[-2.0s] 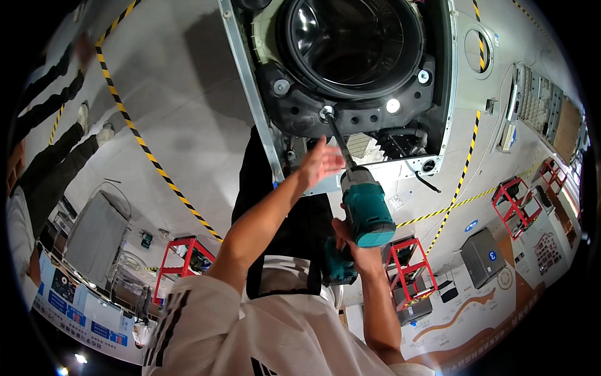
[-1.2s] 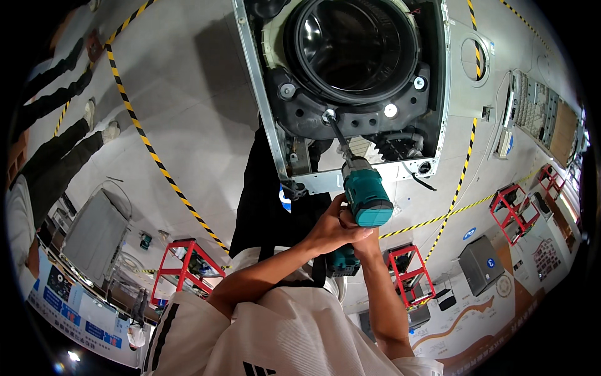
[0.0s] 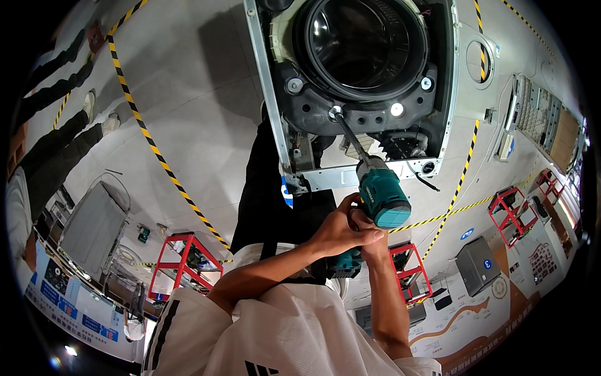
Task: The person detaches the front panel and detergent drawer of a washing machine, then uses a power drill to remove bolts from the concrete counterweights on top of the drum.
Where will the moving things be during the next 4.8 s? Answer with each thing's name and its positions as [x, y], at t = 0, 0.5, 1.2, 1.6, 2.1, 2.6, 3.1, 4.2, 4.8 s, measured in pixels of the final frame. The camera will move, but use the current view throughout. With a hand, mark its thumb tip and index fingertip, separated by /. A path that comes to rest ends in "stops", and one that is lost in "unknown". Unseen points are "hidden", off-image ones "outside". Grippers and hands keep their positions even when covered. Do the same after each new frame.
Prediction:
teal cordless power drill: [380, 195] [382, 199] [386, 203] [386, 204] [388, 219] [390, 244] stops
right hand: [353, 216]/[356, 214] [353, 219]/[356, 218] [359, 225]/[361, 228] [359, 224]/[361, 220] [363, 236]/[364, 232] [363, 255]/[367, 257] [367, 255]/[365, 257] [368, 251]/[366, 249] [365, 254]/[365, 252]

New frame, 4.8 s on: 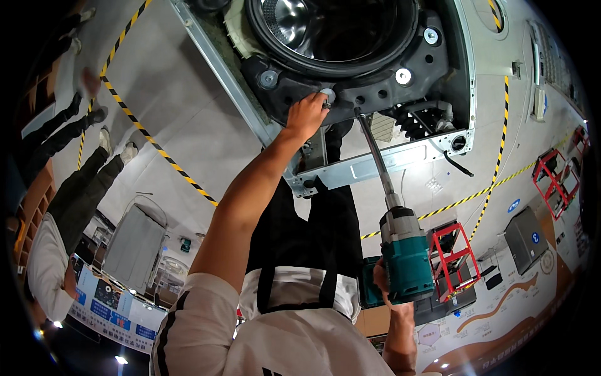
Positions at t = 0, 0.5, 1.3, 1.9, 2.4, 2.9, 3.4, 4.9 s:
teal cordless power drill: [405, 258] [371, 255] [307, 197] [305, 196] [308, 171] [275, 168] [275, 171] [280, 181]
left hand: [327, 110]/[324, 100] [319, 177]/[336, 179] [253, 124]/[289, 125] [272, 93]/[287, 103] [256, 90]/[285, 98] [268, 239]/[276, 169] [272, 232]/[280, 174] [271, 261]/[285, 186]
right hand: [378, 269]/[379, 265] [347, 271]/[347, 264] [285, 224]/[287, 226] [271, 222]/[277, 232] [257, 206]/[268, 188] [246, 207]/[260, 192] [255, 207]/[266, 190] [258, 223]/[272, 203]

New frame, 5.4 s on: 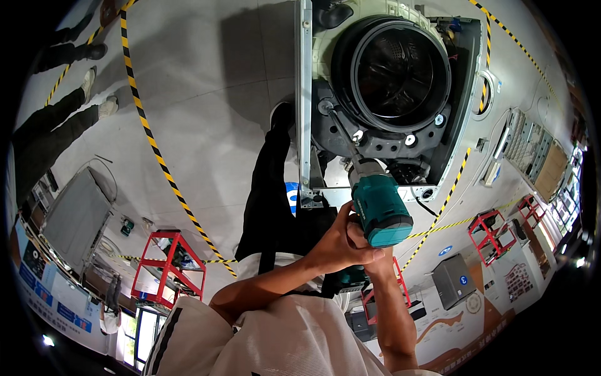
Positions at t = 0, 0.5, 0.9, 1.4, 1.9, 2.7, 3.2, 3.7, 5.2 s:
teal cordless power drill: [377, 205] [392, 245] [434, 241] [447, 218] [453, 213] [459, 213] [465, 212] [468, 222] [494, 182]
left hand: [380, 256]/[362, 202] [386, 293]/[385, 232] [426, 276]/[419, 237] [449, 248]/[433, 216] [455, 241]/[436, 213] [465, 240]/[454, 221] [471, 241]/[459, 219] [470, 252]/[454, 220] [495, 204]/[489, 199]
right hand: [348, 226]/[354, 216] [365, 264]/[374, 240] [410, 250]/[412, 241] [428, 231]/[429, 222] [433, 225]/[432, 217] [439, 220]/[436, 214] [443, 221]/[439, 215] [450, 231]/[447, 223] [482, 191]/[477, 186]

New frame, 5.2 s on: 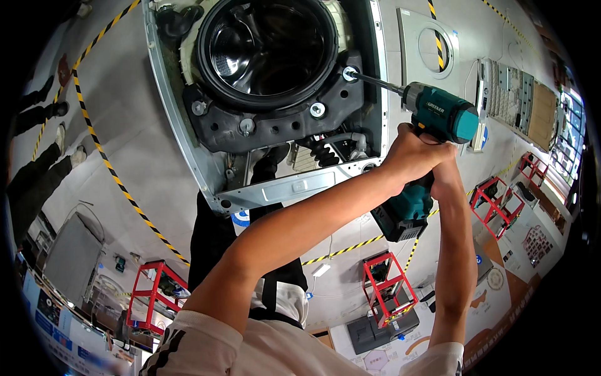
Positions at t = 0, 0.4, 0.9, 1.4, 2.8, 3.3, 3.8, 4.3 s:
teal cordless power drill: [437, 117] [439, 115] [440, 117] [450, 143] [392, 240] [390, 239] stops
left hand: [447, 148]/[439, 146] [450, 147]/[442, 145] [455, 153]/[437, 137] [462, 187]/[432, 150] [341, 72]/[340, 67] [343, 73]/[343, 66] stops
right hand: [420, 137]/[413, 133] [423, 135]/[415, 131] [424, 140]/[415, 135] [430, 165]/[423, 155] [379, 241]/[376, 229] [371, 243]/[373, 230] [360, 244]/[372, 228] [358, 243]/[370, 228]

